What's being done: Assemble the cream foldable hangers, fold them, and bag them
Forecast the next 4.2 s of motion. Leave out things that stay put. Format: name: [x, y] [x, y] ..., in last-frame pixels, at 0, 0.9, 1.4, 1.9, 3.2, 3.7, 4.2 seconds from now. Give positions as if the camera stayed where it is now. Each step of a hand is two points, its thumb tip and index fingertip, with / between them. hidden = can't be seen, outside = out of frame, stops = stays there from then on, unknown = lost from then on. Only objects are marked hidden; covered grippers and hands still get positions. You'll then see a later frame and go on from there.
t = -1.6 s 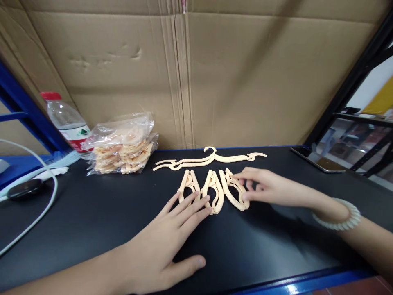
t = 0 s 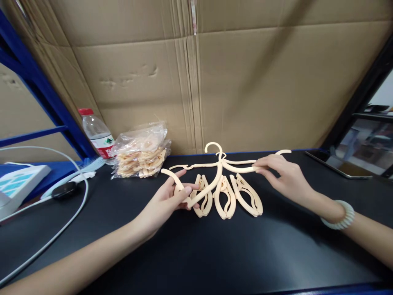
cream foldable hanger: [220, 166] [218, 167] [217, 167] [222, 190] [224, 228] [175, 195] [180, 197]
left hand: [194, 185]/[187, 171] [188, 182]/[190, 174] [189, 183]/[190, 175] [193, 187]/[189, 186] [215, 209]/[216, 215] [183, 174]/[180, 186] [185, 179]/[180, 184]
right hand: [258, 168]/[256, 170] [261, 165]/[260, 163] [259, 168]/[251, 166] [261, 165]/[261, 162] [248, 252]/[220, 218] [250, 176]/[248, 176] [252, 170]/[249, 169]

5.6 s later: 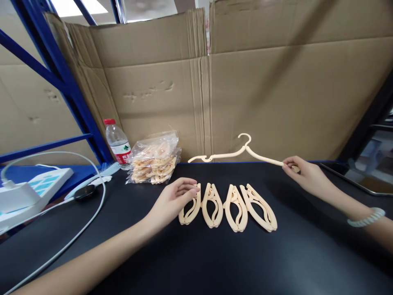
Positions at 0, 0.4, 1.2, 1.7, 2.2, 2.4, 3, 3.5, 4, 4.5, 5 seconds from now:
cream foldable hanger: [212, 206] [212, 206] [212, 206] [212, 206] [212, 206] [212, 206] [212, 206] [212, 206] [212, 206] [212, 206] [213, 193]
cream foldable hanger: [236, 208] [236, 208] [236, 208] [236, 208] [236, 208] [236, 208] [236, 208] [236, 208] [236, 208] [236, 208] [233, 193]
cream foldable hanger: [260, 208] [260, 208] [260, 208] [260, 208] [260, 208] [260, 208] [260, 208] [260, 208] [260, 208] [260, 208] [250, 189]
cream foldable hanger: [190, 206] [190, 206] [190, 206] [190, 206] [190, 206] [190, 206] [190, 206] [190, 206] [190, 206] [190, 206] [194, 188]
cream foldable hanger: [246, 147] [224, 164] [224, 174] [234, 188] [242, 224] [239, 233] [240, 233] [247, 246] [279, 196] [284, 207] [273, 188]
left hand: [200, 190]/[197, 184] [200, 190]/[190, 167] [206, 198]/[203, 192] [203, 194]/[199, 183] [222, 212]/[214, 207] [226, 217]/[218, 210] [229, 225]/[221, 222] [235, 226]/[231, 226] [217, 229]/[226, 211] [216, 232]/[225, 210] [226, 240]/[230, 202]
right hand: [282, 166]/[284, 167] [272, 177]/[270, 176] [273, 189]/[260, 180] [271, 181]/[264, 177] [263, 222]/[251, 204] [258, 230]/[246, 221] [254, 227]/[238, 225] [252, 242]/[232, 232] [268, 185]/[273, 187] [273, 189]/[274, 190] [245, 224]/[232, 196]

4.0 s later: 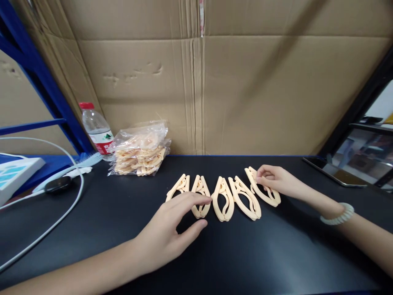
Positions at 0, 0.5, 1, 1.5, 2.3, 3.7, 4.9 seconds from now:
cream foldable hanger: [200, 195] [200, 195] [200, 184] [205, 164] stops
cream foldable hanger: [223, 199] [223, 199] [220, 185] [220, 166] stops
cream foldable hanger: [246, 198] [246, 198] [238, 183] [233, 164] stops
cream foldable hanger: [178, 188] [178, 188] [181, 179] [192, 160] stops
cream foldable hanger: [263, 187] [268, 198] [258, 179] [254, 166] [251, 162] stops
clear plastic bag: [140, 136] [140, 136] [140, 136] [140, 136] [170, 141] [225, 210] [222, 216]
left hand: [202, 220]/[212, 202] [201, 223]/[212, 202] [211, 230]/[217, 194] [210, 185]/[216, 166] [165, 163]/[178, 161] [186, 239]/[212, 225] [210, 239]/[214, 194]
right hand: [254, 176]/[259, 179] [258, 181]/[260, 182] [231, 214]/[219, 187] [221, 175]/[217, 159] [238, 177]/[232, 163] [260, 192]/[246, 202] [245, 248]/[217, 203]

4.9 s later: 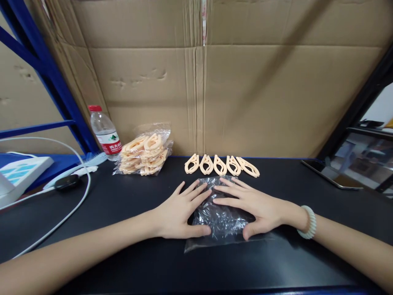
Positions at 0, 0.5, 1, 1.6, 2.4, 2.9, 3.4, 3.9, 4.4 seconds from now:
cream foldable hanger: [233, 166] [233, 166] [233, 166] [233, 166] [233, 166] [233, 166] [233, 166] [233, 166] [246, 177]
cream foldable hanger: [248, 167] [248, 167] [262, 182] [292, 233] [281, 268] [238, 223] [230, 192] [226, 194] [226, 194]
clear plastic bag: [221, 213] [229, 213] [234, 213] [225, 210] [229, 215] [228, 211] [224, 215] stops
left hand: [209, 234]/[214, 193] [207, 241]/[228, 216] [205, 236]/[226, 236] [211, 245]/[232, 239] [212, 255]/[234, 232] [209, 253]/[238, 216] [209, 253]/[241, 221] [207, 256]/[239, 223] [207, 257]/[237, 223]
right hand: [242, 243]/[216, 202] [245, 162]/[234, 156] [277, 187]/[264, 179] outside/[311, 266] outside [236, 260]/[224, 237] [234, 221]/[228, 203] [253, 156]/[239, 154] [262, 180]/[250, 175]

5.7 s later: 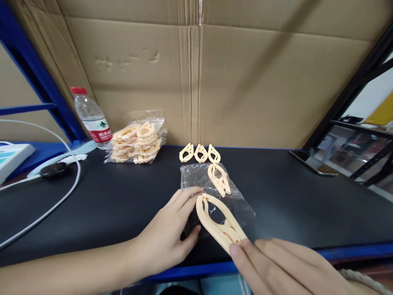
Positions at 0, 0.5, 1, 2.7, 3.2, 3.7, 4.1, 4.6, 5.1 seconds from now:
cream foldable hanger: [214, 154] [214, 154] [214, 154] [254, 189] [240, 198] [217, 213] [194, 179] [190, 176] [190, 176]
cream foldable hanger: hidden [201, 193] [195, 178] [195, 178] [195, 178] [195, 178] [195, 178] hidden hidden
clear plastic bag: [216, 201] [211, 197] [207, 197] [213, 195] [211, 196] [214, 197] [207, 190] [211, 197] [212, 197]
left hand: [195, 226]/[211, 199] [193, 229]/[211, 196] [192, 228]/[212, 202] [195, 224]/[214, 207] [194, 226]/[213, 208] [191, 229]/[211, 195] [191, 230]/[209, 194] [194, 226]/[210, 200] [190, 227]/[211, 204]

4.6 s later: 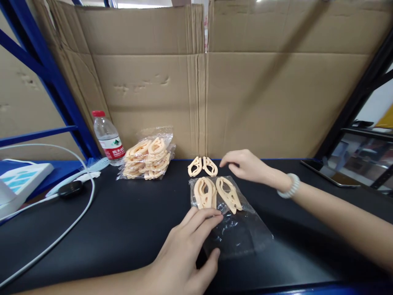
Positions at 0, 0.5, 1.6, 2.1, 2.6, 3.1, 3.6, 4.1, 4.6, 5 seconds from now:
cream foldable hanger: [210, 167] [218, 168] [247, 234] [230, 193] stops
cream foldable hanger: [195, 167] [195, 167] [195, 167] [195, 167] [194, 168] [214, 164] [263, 233] [223, 192] stops
clear plastic bag: [228, 216] [229, 216] [229, 215] [224, 208] [228, 215] [229, 216] [223, 211] [219, 209] [228, 214] [221, 201]
left hand: [212, 249]/[228, 220] [208, 250]/[229, 224] [213, 244]/[231, 216] [212, 247]/[231, 217] [210, 249]/[228, 221] [209, 246]/[226, 221] [210, 242]/[226, 215] [210, 238]/[224, 207] [193, 250]/[210, 236] [197, 228]/[196, 239]
right hand: [232, 165]/[220, 169] [225, 165]/[216, 163] outside/[256, 288] [238, 228]/[227, 215] [201, 163]/[191, 162] [222, 166]/[220, 166] [305, 272]/[284, 267] [222, 220]/[216, 209] [276, 226]/[254, 218] [259, 212]/[262, 218]

